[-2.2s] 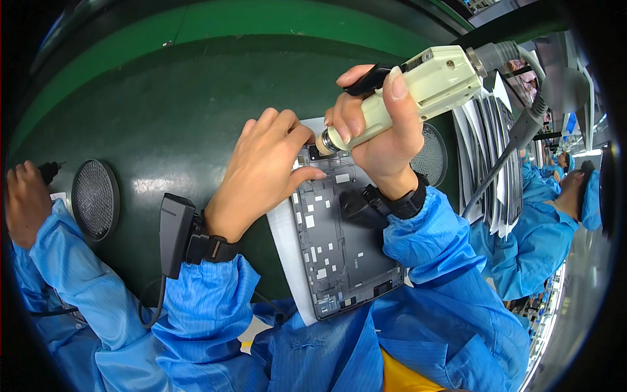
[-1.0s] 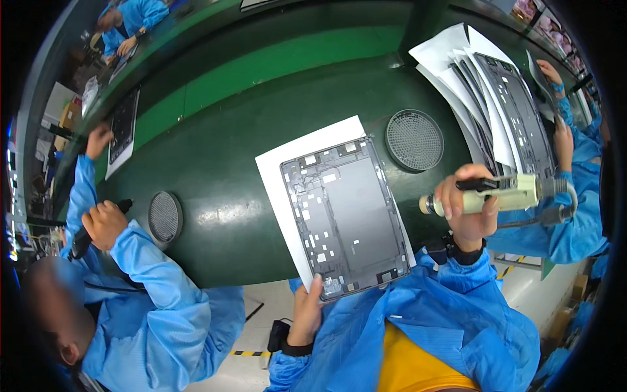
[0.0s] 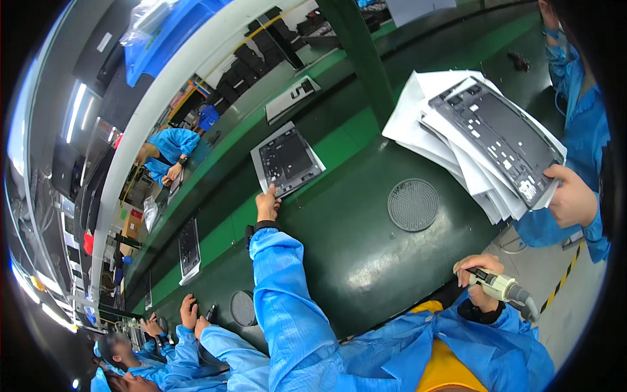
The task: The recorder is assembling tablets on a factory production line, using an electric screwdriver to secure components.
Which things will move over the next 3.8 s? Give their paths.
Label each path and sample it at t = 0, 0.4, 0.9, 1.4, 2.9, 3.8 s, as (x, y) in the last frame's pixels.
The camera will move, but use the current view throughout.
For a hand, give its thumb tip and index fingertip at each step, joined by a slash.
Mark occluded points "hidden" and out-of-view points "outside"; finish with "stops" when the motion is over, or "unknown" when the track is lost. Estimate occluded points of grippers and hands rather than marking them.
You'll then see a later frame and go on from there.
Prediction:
cream electric screwdriver: (495, 285) (527, 267) (557, 229) (560, 216) (493, 215) (435, 164)
gray tablet housing with white sheet: (289, 161) (235, 220) stops
gray tablet housing with white sheet: (496, 137) (496, 137) (505, 140) (508, 143) (366, 287) (375, 278)
left hand: (272, 184)/(274, 192) (332, 185)/(334, 190) (500, 184)/(496, 208) (512, 173)/(509, 193) (354, 330)/(358, 321) (353, 237)/(346, 235)
right hand: (470, 290)/(465, 264) (511, 276)/(496, 246) (552, 221)/(541, 206) (553, 207)/(544, 198) (514, 211)/(471, 187) (421, 157)/(403, 163)

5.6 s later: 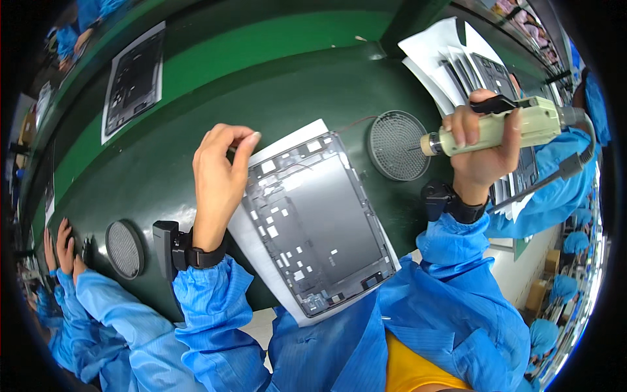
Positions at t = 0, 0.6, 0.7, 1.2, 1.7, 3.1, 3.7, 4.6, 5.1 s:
cream electric screwdriver: (500, 129) (314, 95) (308, 95) (304, 106) (424, 100) (457, 120) (475, 123) (284, 106) (273, 110)
gray tablet housing with white sheet: (318, 223) (311, 234) (312, 234) (312, 234) (316, 231) (326, 223) (315, 226) (313, 237) (312, 239)
left hand: (252, 138)/(249, 136) (264, 178)/(256, 160) (271, 177)/(259, 161) (267, 174)/(258, 162) (265, 178)/(265, 165) (252, 181)/(263, 159) (262, 190)/(246, 160) (274, 191)/(255, 162) (274, 192)/(254, 157)
right hand: (520, 115)/(475, 94) (277, 84)/(260, 100) (271, 84)/(260, 100) (264, 117)/(258, 121) (424, 73)/(342, 60) (448, 100)/(416, 97) (483, 102)/(443, 94) (257, 87)/(237, 107) (226, 124)/(231, 124)

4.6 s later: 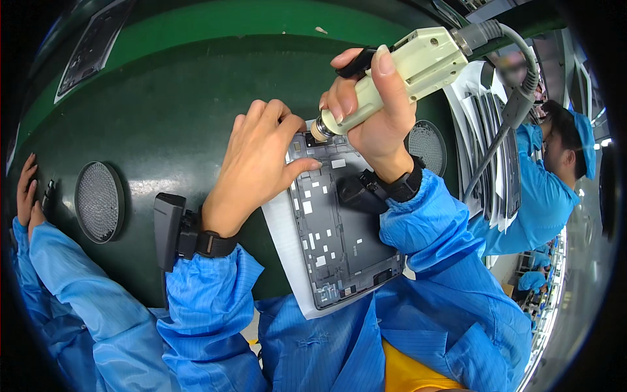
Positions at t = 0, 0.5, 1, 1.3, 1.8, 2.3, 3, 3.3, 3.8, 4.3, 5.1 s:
cream electric screwdriver: (397, 78) (391, 77) (418, 78) (422, 77) (422, 80) (409, 75) (392, 77) (393, 78) (491, 223) (462, 223) (456, 225)
gray tablet housing with white sheet: (343, 221) (342, 224) (347, 223) (349, 221) (349, 222) (346, 221) (341, 222) (352, 223) (412, 219) (369, 215) outside
left hand: (311, 165)/(300, 129) (312, 166)/(302, 124) (313, 151)/(308, 134) (308, 146)/(306, 139) (313, 152)/(305, 141) (296, 157)/(296, 128) (299, 159)/(299, 129) (299, 160)/(301, 129) (293, 161)/(297, 147) (279, 276)/(287, 289) (214, 9)/(216, 26)
right hand: (387, 52)/(333, 61) (350, 66)/(318, 75) (415, 52)/(347, 54) (416, 48)/(344, 54) (412, 55)/(338, 57) (390, 49)/(333, 54) (345, 73)/(316, 83) (365, 66)/(327, 62) (498, 228)/(474, 192) (466, 221)/(452, 200) (458, 219)/(445, 203)

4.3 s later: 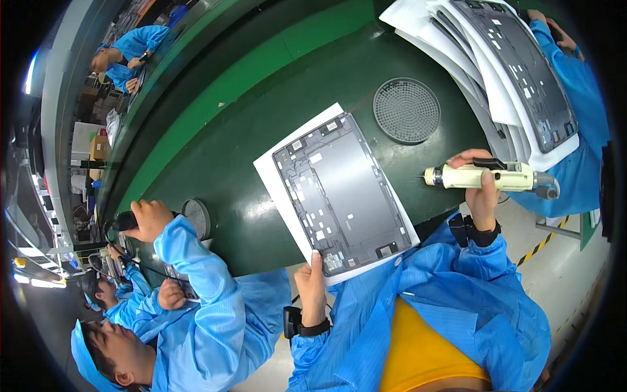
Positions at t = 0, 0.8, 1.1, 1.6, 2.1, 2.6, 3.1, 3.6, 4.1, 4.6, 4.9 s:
cream electric screwdriver: (485, 177) (481, 182) (484, 173) (480, 161) (511, 247) (567, 211) (580, 184) (588, 179) (565, 209) (562, 197) (577, 224)
gray tablet housing with white sheet: (339, 196) (240, 64) (241, 64) (231, 90) stops
gray tablet housing with red wire and white sheet: (519, 73) (519, 73) (519, 73) (519, 73) (519, 73) (525, 83) (528, 86) (527, 85) (532, 81) (538, 61) (491, 119)
left hand: (314, 256)/(327, 267) (218, 90)/(228, 98) (210, 103)/(213, 103) (234, 141)/(237, 137) (377, 83)/(377, 86) (507, 87)/(490, 108) (512, 91)/(497, 114) (519, 85)/(514, 102) (537, 76)/(535, 88) (528, 29)/(529, 38) (429, 96)/(437, 98)
right hand: (484, 173)/(466, 151) (475, 174)/(461, 158) (478, 161)/(466, 149) (466, 158)/(458, 148) (486, 246)/(497, 228) (560, 201)/(560, 171) (582, 167)/(576, 152) (588, 163)/(580, 153) (552, 207)/(558, 181) (547, 196)/(561, 153) (564, 219)/(568, 193)

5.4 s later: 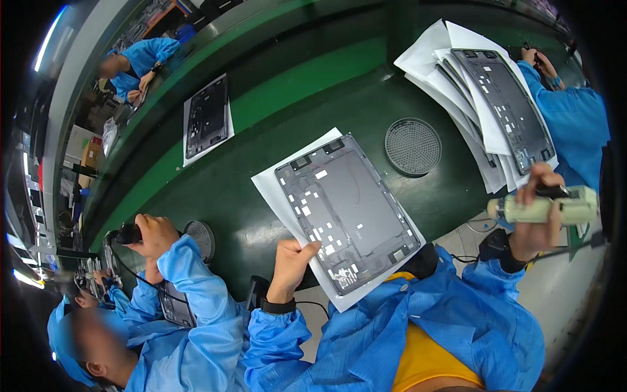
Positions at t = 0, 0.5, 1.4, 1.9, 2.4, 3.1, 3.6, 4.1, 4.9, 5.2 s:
cream electric screwdriver: (544, 208) (481, 177) (421, 84) (407, 91) (403, 96) (310, 115) (310, 118) (302, 120) (326, 106) (323, 109)
gray tablet housing with red wire and white sheet: (345, 216) (345, 207) (349, 202) (346, 198) (347, 198) (350, 210) stops
left hand: (316, 242)/(322, 244) (297, 195)/(286, 203) (313, 169)/(307, 163) (309, 167)/(304, 163) (310, 170)/(306, 161) (313, 168)/(310, 160) stops
right hand: (553, 209)/(545, 175) (459, 182)/(459, 165) (412, 81)/(384, 89) (397, 86)/(377, 99) (398, 96)/(378, 98) (309, 108)/(297, 119) (309, 106)/(297, 120) (287, 126)/(290, 132) (314, 101)/(301, 114) (316, 99)/(300, 114)

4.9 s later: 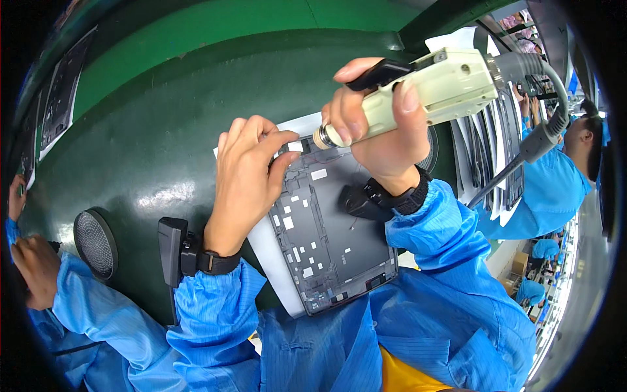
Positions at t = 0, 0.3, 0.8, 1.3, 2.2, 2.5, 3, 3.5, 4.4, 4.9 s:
cream electric screwdriver: (421, 96) (406, 95) (387, 92) (477, 106) (474, 105) (471, 107) (499, 105) (372, 92) (343, 89) (483, 230)
left hand: (291, 156)/(291, 139) (292, 156)/(293, 140) (289, 155)/(290, 140) (292, 155)/(297, 142) (266, 173)/(296, 160) (268, 170)/(295, 159) (280, 168)/(272, 139) (289, 173)/(273, 140) (287, 165)/(271, 137) (278, 173)/(273, 150)
right hand: (414, 78)/(331, 73) (410, 72)/(327, 73) (336, 118)/(296, 110) (470, 87)/(408, 45) (453, 89)/(426, 95) (454, 88)/(426, 91) (542, 95)/(447, 39) (363, 65)/(284, 75) (276, 94)/(253, 93) (495, 232)/(475, 192)

